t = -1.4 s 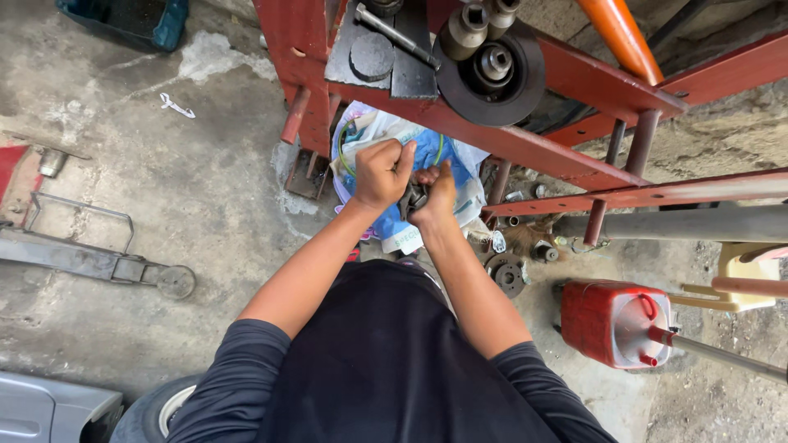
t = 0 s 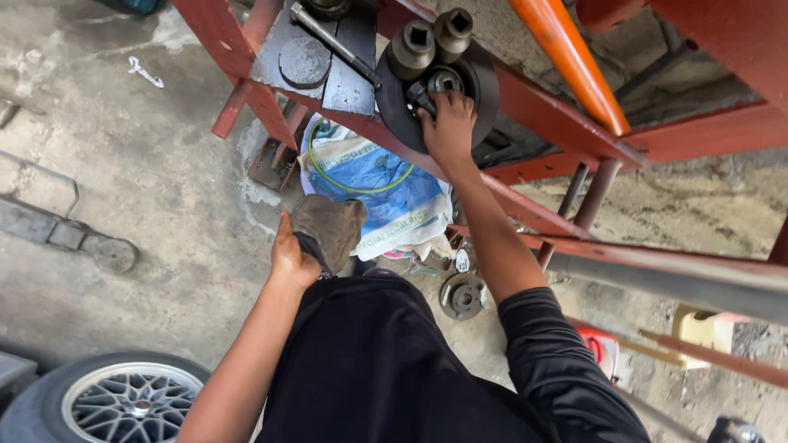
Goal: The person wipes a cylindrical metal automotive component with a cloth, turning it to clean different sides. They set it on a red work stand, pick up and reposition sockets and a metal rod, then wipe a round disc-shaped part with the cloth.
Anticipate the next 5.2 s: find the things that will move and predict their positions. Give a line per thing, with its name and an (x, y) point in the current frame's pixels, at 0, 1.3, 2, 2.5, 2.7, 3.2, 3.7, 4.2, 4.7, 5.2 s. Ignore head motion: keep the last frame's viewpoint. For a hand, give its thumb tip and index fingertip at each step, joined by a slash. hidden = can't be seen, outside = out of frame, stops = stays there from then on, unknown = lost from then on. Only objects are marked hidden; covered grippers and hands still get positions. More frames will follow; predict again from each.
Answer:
dark grey cloth rag: (327, 229) (330, 170) (361, 179) (335, 161) (335, 162) (378, 171) (402, 184) (377, 158) (415, 180) (398, 183)
long steel bolt: (335, 46) (345, 139) (375, 205) (371, 196) (373, 197) (335, 139) (360, 137) (393, 205) (393, 177) (411, 193)
left hand: (284, 210)/(320, 203) (312, 172)/(329, 161) (339, 132)/(347, 145) (296, 106)/(305, 120) (299, 106)/(306, 123) (367, 131)/(377, 141) (405, 153)/(411, 161) (355, 113)/(361, 119) (421, 162)/(405, 157) (405, 180)/(400, 163)
right hand: (421, 114)/(432, 95) (382, 176)/(374, 168) (368, 218)/(379, 217) (381, 213)/(387, 191) (381, 213)/(388, 195) (391, 202)/(394, 217) (400, 199)/(401, 214) (402, 218)/(403, 231) (425, 185)/(424, 179) (405, 169)/(420, 166)

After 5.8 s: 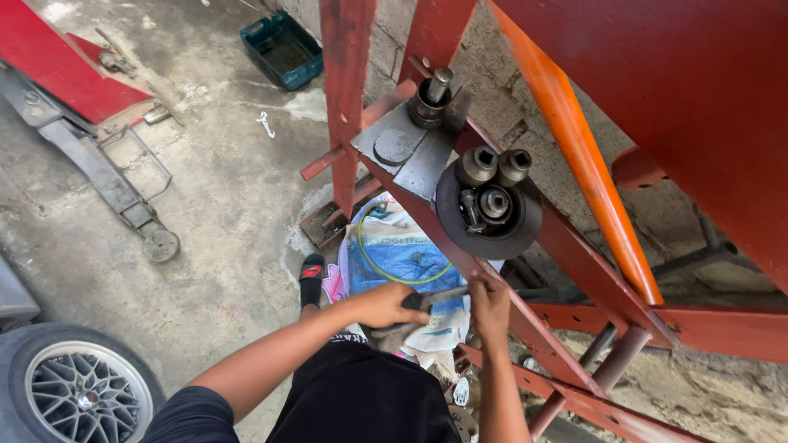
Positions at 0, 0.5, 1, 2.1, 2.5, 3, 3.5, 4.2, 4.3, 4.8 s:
dark grey cloth rag: (396, 327) (417, 353) (425, 328) (442, 300) (418, 279) (441, 292) (433, 249) (439, 253) (442, 255) (434, 226)
long steel bolt: (443, 295) (505, 296) (466, 280) (486, 272) (493, 273) (459, 244) (431, 220) (432, 222) (432, 219) (434, 265)
left hand: (427, 323)/(408, 315) (460, 321)/(444, 344) (457, 311)/(446, 319) (461, 260)/(461, 283) (391, 230)/(429, 252) (431, 229)/(466, 261) (448, 217)/(443, 231) (439, 244)/(440, 231) (444, 250)/(446, 241) (427, 203)/(443, 212)
right hand: (472, 276)/(467, 291) (558, 261)/(524, 272) (505, 229)/(500, 250) (554, 232)/(542, 254) (599, 254)/(577, 274) (462, 215)/(456, 211) (452, 274)/(457, 263) (444, 279)/(443, 272) (445, 281)/(441, 273) (443, 265)/(430, 288)

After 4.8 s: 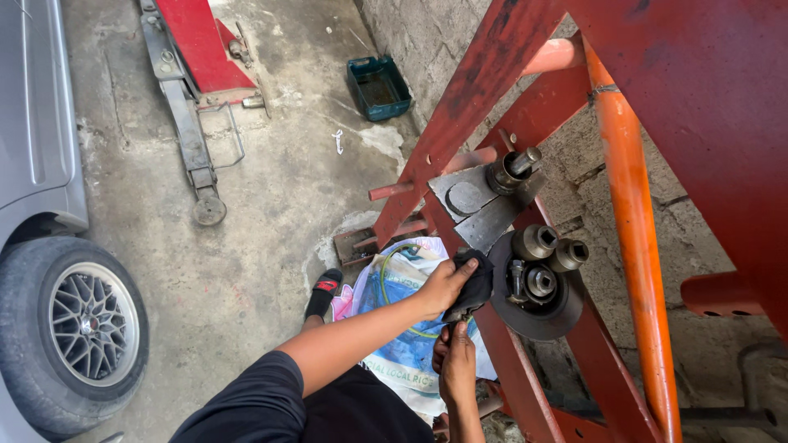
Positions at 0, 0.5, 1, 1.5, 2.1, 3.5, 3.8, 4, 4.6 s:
dark grey cloth rag: (472, 283) (463, 268) (460, 292) (468, 284) (428, 342) (339, 307) (347, 310) (342, 314) (455, 361)
long steel bolt: (458, 320) (457, 314) (458, 333) (472, 320) (457, 361) (561, 301) stops
left hand: (472, 259)/(483, 273) (471, 240)/(474, 257) (487, 286)/(472, 291) (490, 272)/(467, 280) (457, 310)/(450, 345) (338, 269)/(350, 281) (346, 270)/(358, 283) (344, 275)/(359, 287) (459, 323)/(458, 301)
right hand: (466, 324)/(446, 341) (478, 336)/(461, 354) (479, 348)/(462, 360) (464, 329)/(474, 337) (459, 372)/(465, 379) (535, 319)/(544, 323) (520, 314)/(547, 313) (527, 325)/(556, 325) (464, 368)/(473, 346)

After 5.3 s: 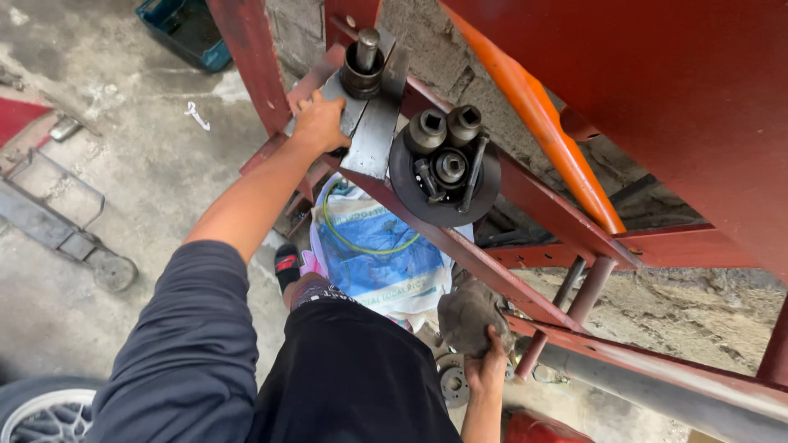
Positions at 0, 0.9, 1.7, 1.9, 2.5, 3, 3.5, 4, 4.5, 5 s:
dark grey cloth rag: (470, 320) (432, 214) (376, 230) (380, 218) (481, 297) (461, 309) (478, 366) (401, 281) (392, 262) (414, 249)
round metal disc: (323, 117) hidden hidden (350, 243) (329, 247) (317, 249) (310, 250) (329, 259) (329, 254) (341, 253)
left hand: (349, 145)/(342, 105) (389, 201)/(426, 195) (392, 226)/(417, 219) (375, 207)/(406, 214) (365, 212)/(402, 242) (352, 209)/(392, 238) (352, 215)/(392, 245) (366, 232)/(390, 245) stops
right hand: (491, 326)/(486, 314) (405, 243)/(419, 207) (347, 268)/(371, 224) (366, 255)/(376, 212) (502, 313)/(503, 289) (497, 353)/(499, 307) (497, 381)/(499, 323) (389, 271)/(405, 267) (374, 253)/(386, 246) (400, 245)/(411, 241)

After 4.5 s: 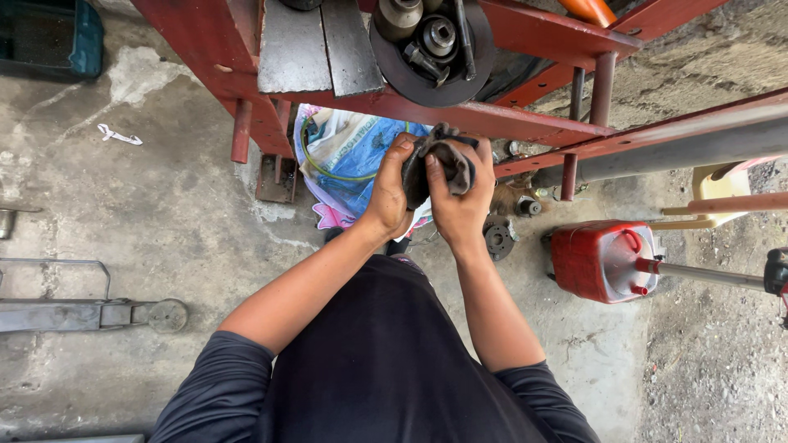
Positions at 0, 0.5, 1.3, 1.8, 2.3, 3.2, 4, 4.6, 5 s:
dark grey cloth rag: (448, 160) (454, 138) (431, 171) (418, 179) (408, 211) (419, 166) (454, 140) (499, 72) (511, 112)
round metal disc: (416, 177) (416, 173) (408, 181) (405, 189) (404, 159) (404, 200) (529, 136) (562, 113) (526, 78)
left hand: (405, 141)/(421, 150) (399, 143)/(418, 150) (392, 141)/(415, 146) (389, 139)/(418, 139) (373, 121)/(421, 120) (375, 162)/(416, 171) (472, 139)/(471, 124) (499, 105)/(485, 74) (519, 136)/(519, 106)
right hand: (427, 161)/(435, 148) (439, 142)/(447, 132) (422, 166)/(425, 150) (425, 183)/(414, 158) (411, 225)/(398, 201) (424, 194)/(461, 149) (503, 159)/(490, 110) (551, 107)/(513, 89) (529, 102)/(497, 94)

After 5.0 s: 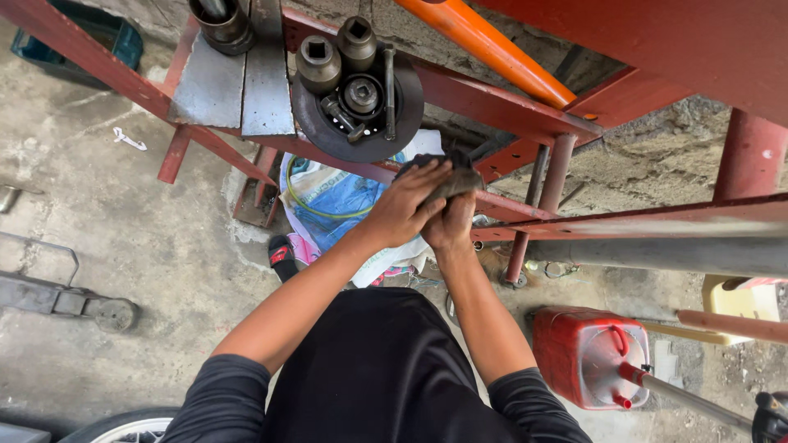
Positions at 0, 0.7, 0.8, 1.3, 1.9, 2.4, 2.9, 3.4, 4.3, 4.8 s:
dark grey cloth rag: (441, 177) (238, 294) (247, 307) (266, 274) (390, 158) (411, 272) (371, 166) (336, 195) (257, 137) (264, 163)
round metal disc: (429, 146) (417, 94) (418, 100) (418, 80) (403, 74) stops
smooth steel cylinder pin: (213, 7) (213, 7) (213, 7) (213, 7) (213, 7) (242, 40) (273, 75) (369, 171) (243, 117) (253, 140)
left hand: (444, 203)/(452, 173) (242, 303)/(245, 297) (248, 313)/(254, 310) (267, 285)/(263, 278) (300, 118)/(295, 79) (271, 18)/outside (290, 86)/(295, 82) (271, 123)/(276, 69) (248, 99)/(255, 107) (238, 125)/(280, 126)
right hand: (477, 171)/(443, 157) (413, 108)/(440, 60) (419, 120)/(453, 81) (436, 99)/(442, 76) (408, 160)/(394, 150) (442, 288)/(428, 268) (423, 190)/(400, 154) (362, 182)/(342, 172) (277, 196)/(294, 165) (294, 202)/(315, 178)

